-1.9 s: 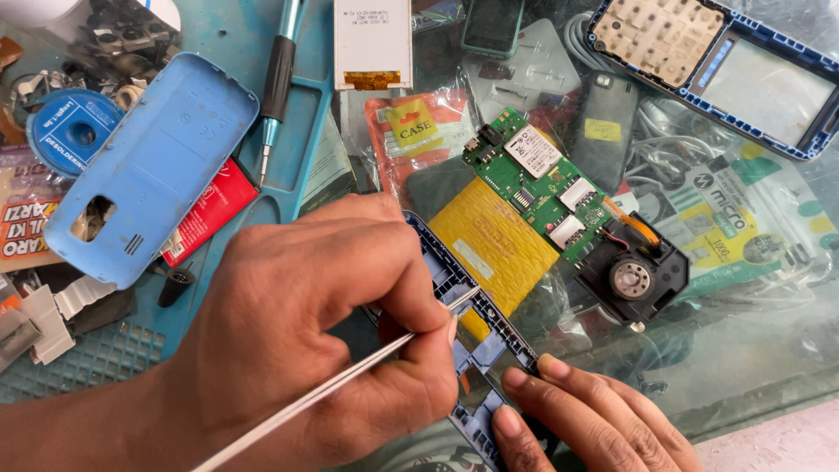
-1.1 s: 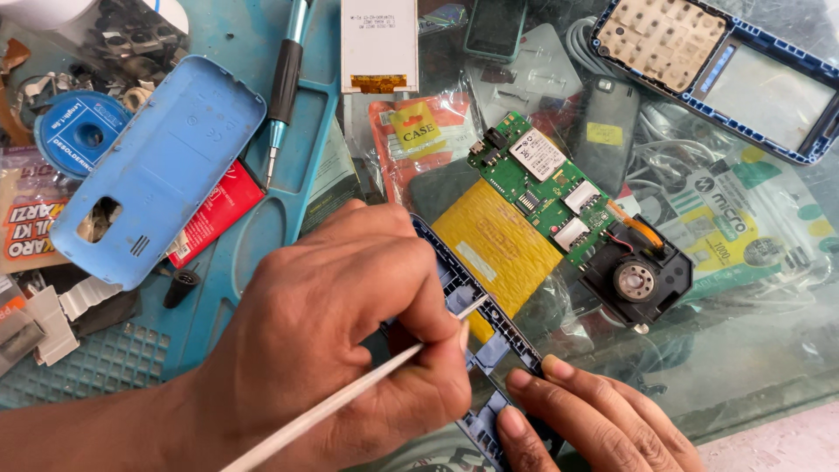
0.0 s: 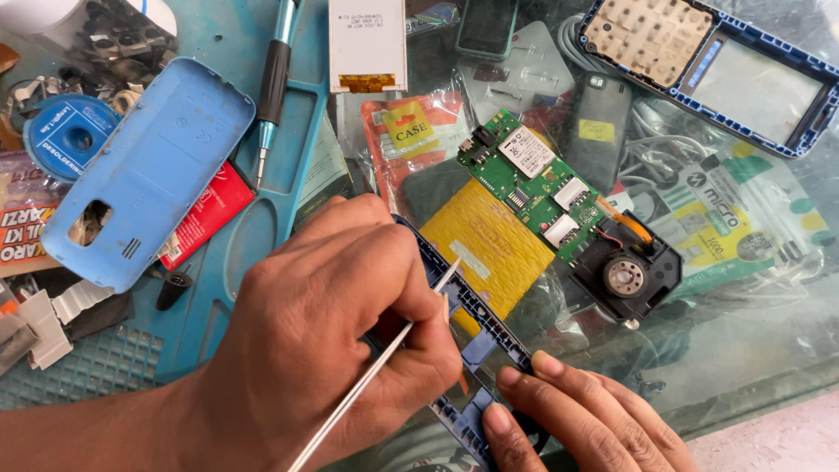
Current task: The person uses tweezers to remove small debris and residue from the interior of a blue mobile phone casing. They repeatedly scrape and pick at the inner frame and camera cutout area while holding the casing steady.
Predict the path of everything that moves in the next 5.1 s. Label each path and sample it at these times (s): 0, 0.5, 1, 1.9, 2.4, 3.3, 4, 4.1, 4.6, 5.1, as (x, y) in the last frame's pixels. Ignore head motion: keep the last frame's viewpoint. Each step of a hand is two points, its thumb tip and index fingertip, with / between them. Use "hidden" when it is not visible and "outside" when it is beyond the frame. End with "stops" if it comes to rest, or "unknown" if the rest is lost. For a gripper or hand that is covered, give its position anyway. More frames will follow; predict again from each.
metal tweezers: (367, 378) (356, 400) (352, 409) (355, 407) (373, 403) (391, 420) (413, 430) (392, 422) stops
left hand: (439, 305)/(395, 320) (427, 337)/(381, 353) (430, 336)/(389, 362) (429, 340)/(385, 362) (430, 327)/(399, 354) (444, 358)/(402, 378) (447, 373)/(411, 397) (442, 353)/(411, 369) (446, 366)/(401, 397) (452, 368)/(405, 388)
right hand: (490, 416)/(508, 395) (493, 415)/(524, 381) (493, 418)/(515, 391) (492, 413)/(520, 380) (494, 410)/(514, 389) (492, 410)/(524, 378) stops

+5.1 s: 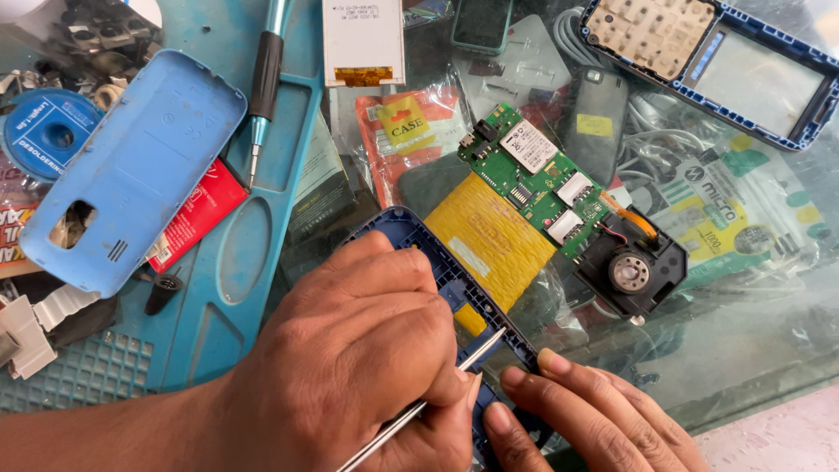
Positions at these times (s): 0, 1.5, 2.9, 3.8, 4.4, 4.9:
metal tweezers: (391, 430) (355, 418) (396, 441) (421, 445) (398, 417) (411, 441)
dark blue inner phone casing with camera cutout: (461, 337) (460, 337) (469, 319) (469, 323) (460, 318) (474, 323)
left hand: (453, 369)/(406, 392) (453, 381)/(416, 377) (454, 383)/(424, 397) (473, 412)/(430, 408) (474, 360)/(431, 371) (489, 407)/(452, 404)
right hand: (494, 409)/(528, 377) (498, 429)/(491, 413) (486, 431)/(486, 395) (485, 420)/(499, 391) (476, 449)/(483, 412) (495, 408)/(525, 378)

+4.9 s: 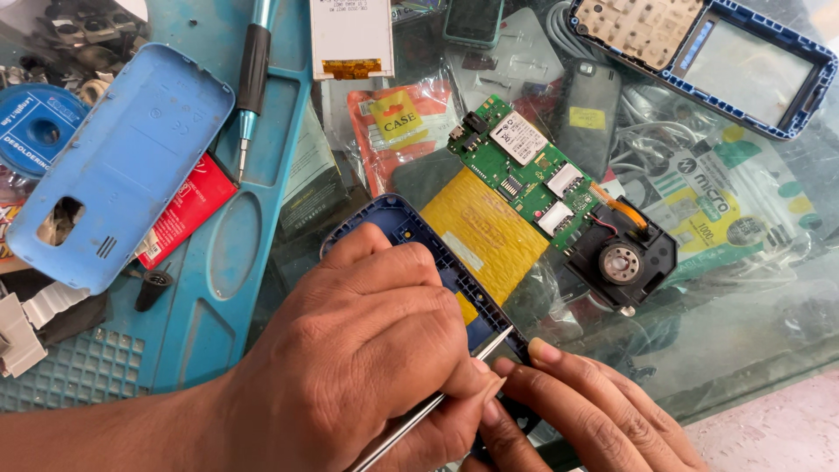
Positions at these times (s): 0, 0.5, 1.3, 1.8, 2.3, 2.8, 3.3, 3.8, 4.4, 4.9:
metal tweezers: (404, 430) (401, 438) (405, 444) (428, 438) (429, 441) (418, 434) (411, 434) (424, 439) (414, 434) (396, 416)
dark blue inner phone casing with camera cutout: (467, 317) (467, 314) (463, 301) (465, 304) (460, 302) (463, 300) (456, 295) (453, 292) (451, 286) (426, 271)
left hand: (480, 395)/(443, 392) (480, 406)/(437, 396) (486, 407)/(447, 397) (473, 401)/(448, 392) (489, 395)/(434, 402) (488, 407)/(447, 407) (493, 407)/(452, 404) (483, 391)/(435, 398) (501, 400)/(451, 401) (477, 379)/(440, 382)
right hand: (489, 401)/(518, 370) (476, 431)/(478, 395) (479, 432)/(479, 399) (499, 397)/(547, 401) (504, 425)/(503, 424) (492, 405)/(493, 413) (496, 422)/(494, 418) (502, 400)/(549, 383) (495, 419)/(540, 382) (493, 400)/(474, 387)

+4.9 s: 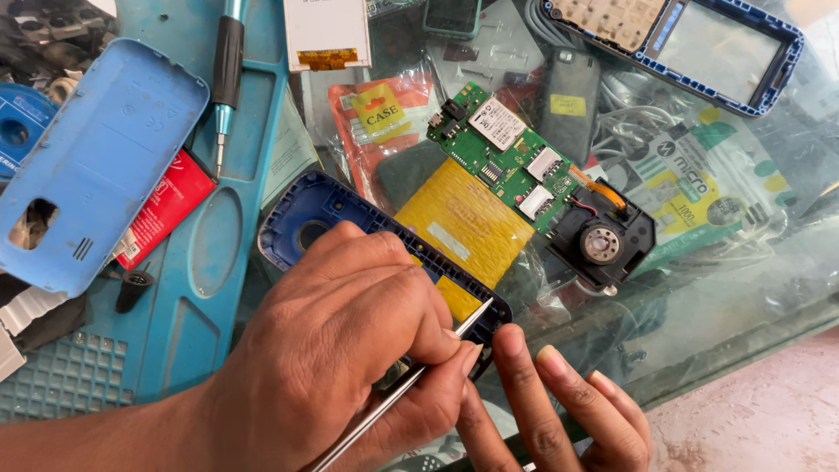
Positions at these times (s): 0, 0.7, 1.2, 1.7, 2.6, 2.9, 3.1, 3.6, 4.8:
metal tweezers: (384, 406) (387, 409) (391, 406) (375, 405) (365, 406) (358, 408) (364, 410) (461, 327) (469, 316)
dark blue inner phone casing with camera cutout: (416, 266) (424, 266) (416, 262) (420, 266) (421, 260) (426, 265) (426, 262) (395, 247) (399, 245)
left hand: (465, 367)/(427, 371) (473, 369)/(430, 373) (466, 346)/(421, 358) (460, 353)/(411, 362) (457, 357)/(409, 358) (450, 356)/(405, 372) (458, 359)/(412, 362) (470, 368)/(426, 367) (472, 363)/(440, 352)
right hand: (485, 393)/(466, 379) (487, 400)/(471, 382) (492, 412)/(474, 392) (506, 390)/(472, 381) (500, 409)/(476, 387) (510, 400)/(475, 387) (503, 405)/(475, 387) (495, 417)/(473, 384) (522, 380)/(488, 370)

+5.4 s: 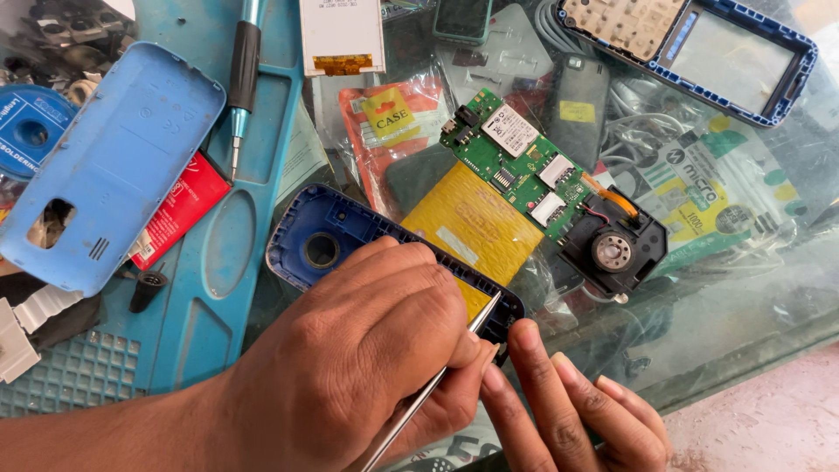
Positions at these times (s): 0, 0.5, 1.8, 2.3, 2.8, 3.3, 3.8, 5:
metal tweezers: (414, 408) (409, 404) (478, 312) (418, 379) (414, 416) (406, 421) (409, 408) (187, 394)
dark blue inner phone casing with camera cutout: (402, 241) (397, 237) (397, 238) (391, 235) (402, 244) (408, 245) (404, 237) (458, 456)
left hand: (482, 360)/(449, 358) (484, 346)/(449, 355) (480, 355)/(447, 340) (488, 350)/(449, 347) (495, 380)/(443, 367) (496, 384)/(440, 376) (498, 356)/(444, 346) (380, 350)/(368, 268)
right hand: (519, 376)/(503, 372) (514, 379)/(492, 370) (518, 393)/(493, 376) (517, 406)/(490, 377) (506, 403)/(497, 386) (510, 402)/(496, 388) (515, 398)/(498, 377) outside/(579, 467)

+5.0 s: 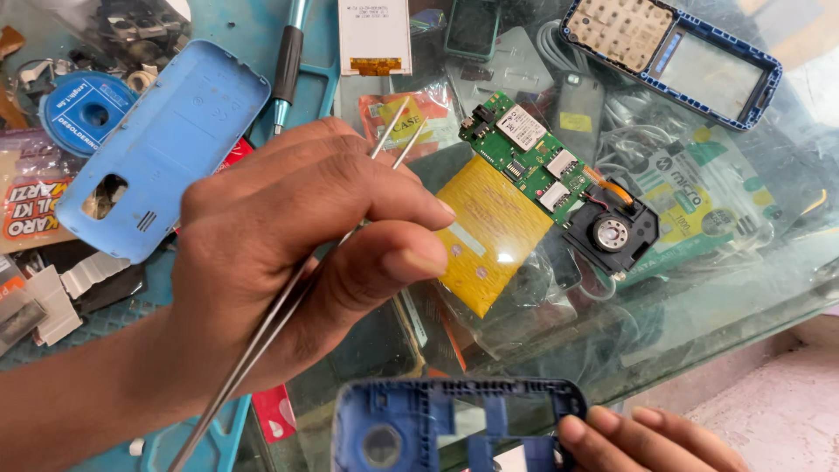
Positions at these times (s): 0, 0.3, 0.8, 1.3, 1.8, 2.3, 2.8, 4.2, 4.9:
metal tweezers: (291, 291) (308, 296) (314, 279) (272, 242) (246, 254) (283, 351) (364, 347) (346, 299) (363, 296)
dark blue inner phone casing with camera cutout: (461, 433) (688, 454) (729, 427) (577, 353) (452, 297) (481, 312) (491, 303) (483, 326) (481, 329)
left hand: (449, 259)/(429, 209) (456, 248)/(435, 223) (454, 243)/(443, 227) (376, 174)/(428, 191) (340, 177)/(426, 179) (413, 235)/(444, 182) (443, 279)/(416, 257) (453, 258)/(430, 254) (463, 257)/(437, 258)
right hand: (585, 448)/(575, 440) (728, 463)/(715, 438) (736, 435)/(715, 412) (644, 451)/(680, 430) (492, 444)/(517, 371) (547, 391)/(521, 395) (518, 404)/(500, 364) (495, 386)/(475, 356) (496, 390)/(475, 350)

